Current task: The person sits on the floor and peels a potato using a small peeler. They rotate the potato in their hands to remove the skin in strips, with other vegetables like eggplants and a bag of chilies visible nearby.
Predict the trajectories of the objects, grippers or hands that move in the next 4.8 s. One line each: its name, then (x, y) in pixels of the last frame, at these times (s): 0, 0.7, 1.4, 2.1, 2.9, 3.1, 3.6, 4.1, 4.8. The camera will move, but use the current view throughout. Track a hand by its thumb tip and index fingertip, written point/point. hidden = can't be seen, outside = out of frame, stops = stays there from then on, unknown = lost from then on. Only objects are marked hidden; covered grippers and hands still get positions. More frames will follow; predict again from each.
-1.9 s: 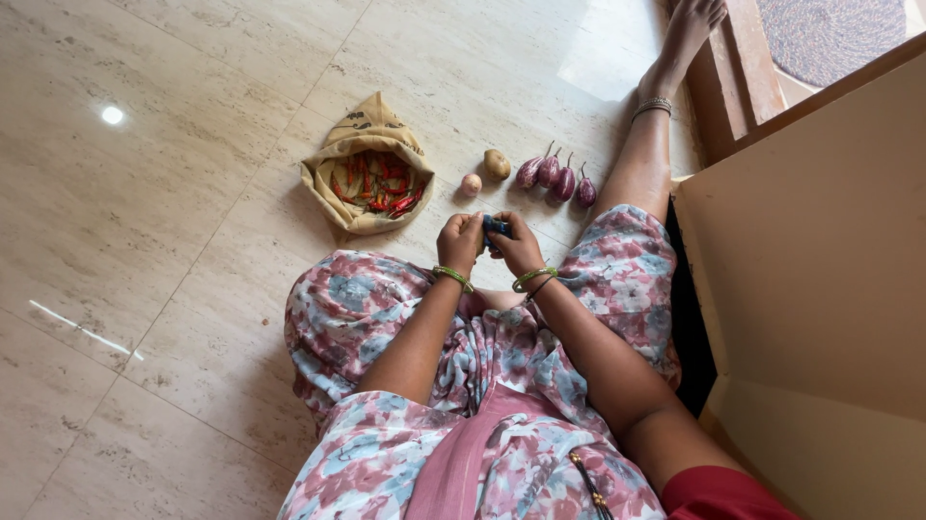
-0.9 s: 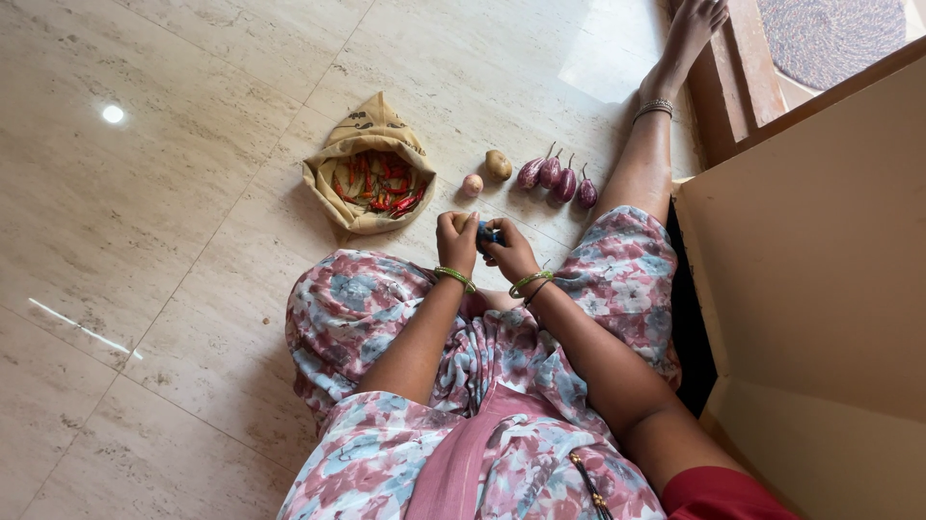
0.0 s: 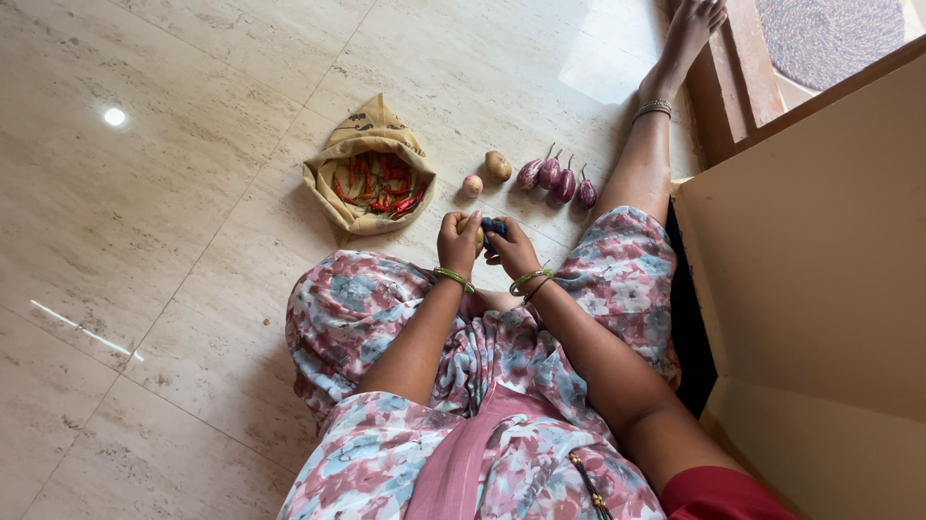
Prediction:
light brown potato: (470, 230) (477, 232) (455, 220) (447, 219) (466, 228) (476, 232) (474, 232) (476, 233) (467, 229)
small dark blue peeler: (493, 230) (496, 231) (484, 239) (477, 241) (489, 235) (495, 229) (492, 232) (495, 225) (489, 232)
left hand: (478, 211)/(472, 220) (474, 209)/(477, 224) (474, 206)/(457, 211) (458, 203)/(447, 211) (469, 207)/(470, 216) (476, 210)/(476, 219) (477, 211)/(474, 222) (468, 207)/(476, 223) (469, 209)/(467, 220)

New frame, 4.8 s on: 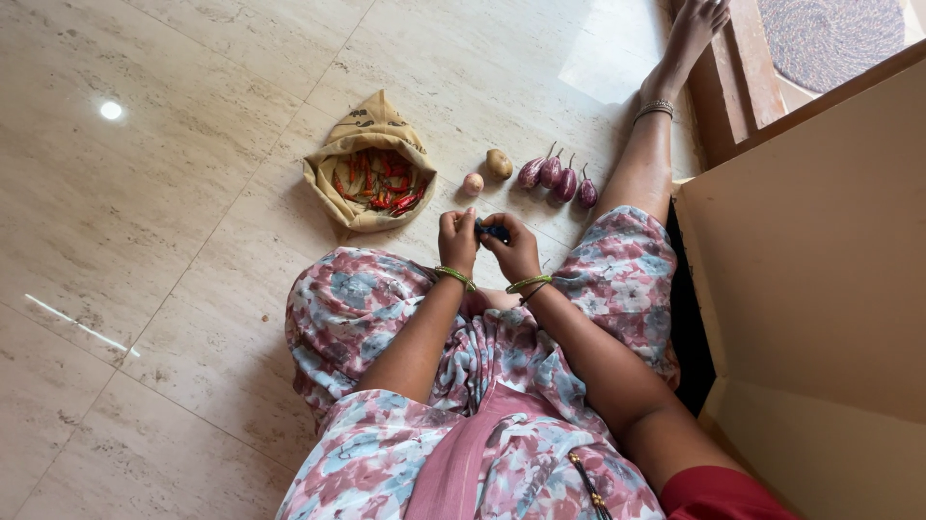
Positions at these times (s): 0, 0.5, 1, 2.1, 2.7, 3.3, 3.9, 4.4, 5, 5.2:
left hand: (469, 209)/(467, 219) (479, 211)/(481, 223) (477, 211)/(470, 220) (461, 206)/(448, 214) (459, 202)/(458, 210) (486, 209)/(476, 217) (482, 209)/(483, 220) (459, 205)/(464, 214) (481, 207)/(475, 214) (467, 207)/(461, 217)

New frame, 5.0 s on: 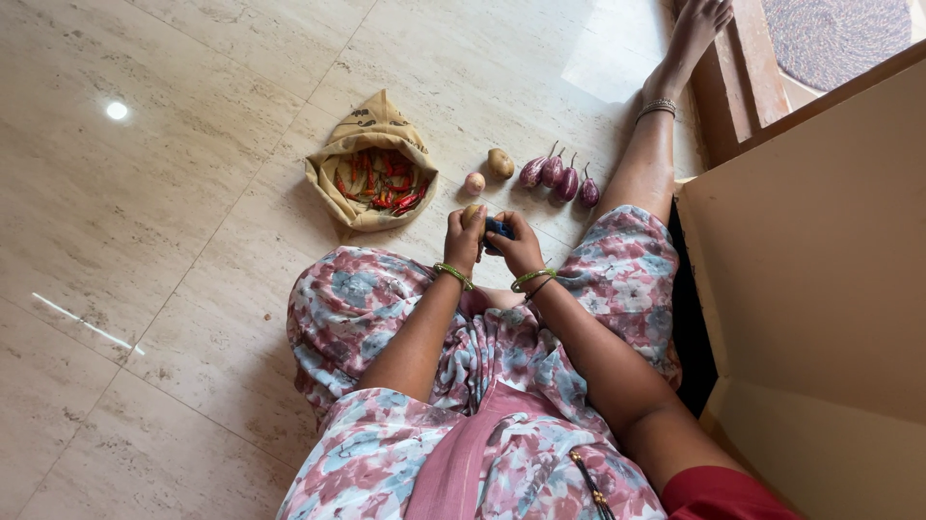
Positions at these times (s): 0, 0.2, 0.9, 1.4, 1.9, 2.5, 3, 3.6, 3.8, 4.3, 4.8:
left hand: (481, 206)/(475, 213) (466, 205)/(461, 215) (474, 207)/(476, 217) (476, 217)/(463, 206) (481, 212)/(465, 211) (471, 208)/(462, 213) (480, 210)/(482, 217) (480, 211)/(479, 226) (483, 210)/(486, 229) (474, 207)/(468, 217) (476, 209)/(486, 224)
right hand: (489, 234)/(496, 221) (478, 246)/(480, 233) (488, 232)/(495, 220) (488, 239)/(488, 226) (485, 238)/(487, 226) (492, 232)/(496, 218) (496, 231)/(501, 217) (491, 237)/(495, 222) (502, 221)/(504, 212) (483, 239)/(488, 225) (495, 225)/(499, 215)

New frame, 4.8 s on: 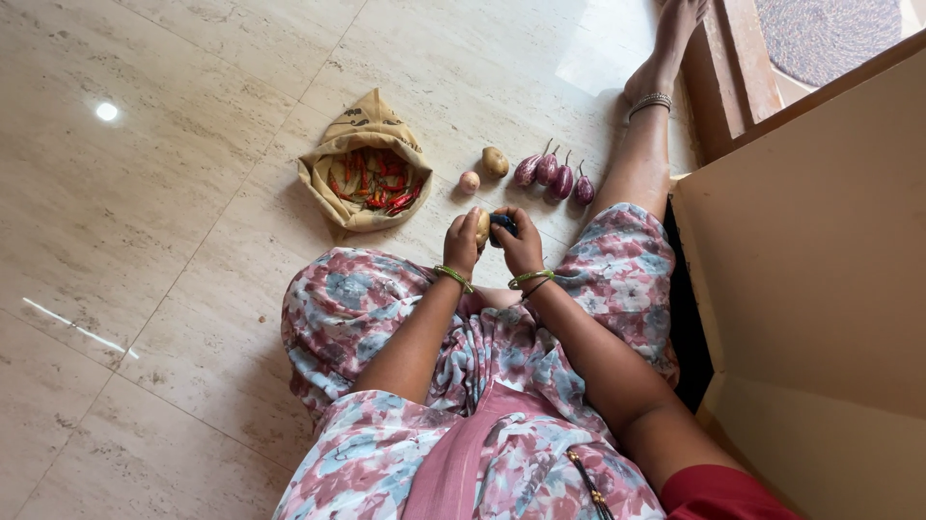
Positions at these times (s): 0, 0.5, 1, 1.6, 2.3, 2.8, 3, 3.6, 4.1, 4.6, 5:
light brown potato: (479, 225) (475, 221) (460, 214) (480, 221) (468, 215) (477, 219) (465, 214) (479, 221) (489, 226) (474, 223) (486, 227)
small dark blue peeler: (502, 222) (500, 222) (488, 236) (504, 222) (496, 232) (504, 226) (494, 235) (505, 227) (512, 220) (497, 226) (511, 221)
left hand: (474, 209)/(484, 223) (464, 205)/(480, 216) (461, 206)/(455, 210) (469, 205)/(486, 219) (466, 207)/(460, 201) (483, 207)/(475, 206) (464, 204)/(454, 204) (490, 214)/(481, 224) (491, 210)/(491, 226) (469, 206)/(468, 218) (484, 210)/(488, 224)
right hand: (493, 224)/(497, 215) (491, 226)/(494, 214) (481, 241)/(484, 227) (497, 223)/(499, 213) (492, 229)/(494, 217) (498, 226)/(497, 216) (487, 232)/(489, 222) (498, 228)/(500, 218) (502, 221)/(505, 211) (491, 229)/(495, 218) (502, 220)/(505, 212)

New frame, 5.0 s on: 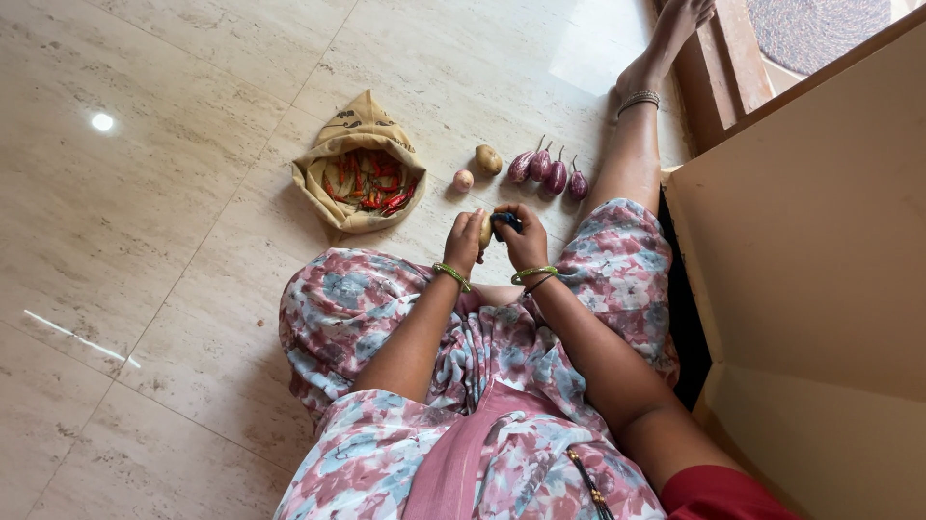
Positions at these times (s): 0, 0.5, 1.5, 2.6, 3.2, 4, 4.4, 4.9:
light brown potato: (482, 228) (463, 221) (459, 218) (473, 227) (483, 233) (468, 218) (486, 236) (479, 235)
small dark blue peeler: (506, 221) (484, 234) (480, 238) (490, 241) (507, 225) (489, 237) (507, 223) (500, 228)
left hand: (479, 211)/(484, 225) (452, 205)/(463, 218) (442, 201)/(459, 206) (473, 208)/(471, 216) (471, 212)/(484, 228) (460, 198)/(467, 217) (484, 216)/(488, 231) (481, 212)/(481, 226)
right hand: (498, 221)/(500, 212) (476, 238)/(476, 226) (474, 241)/(474, 230) (490, 227)/(485, 232) (500, 223)/(508, 210) (484, 236)/(486, 225) (502, 220)/(502, 210) (497, 232)/(495, 216)

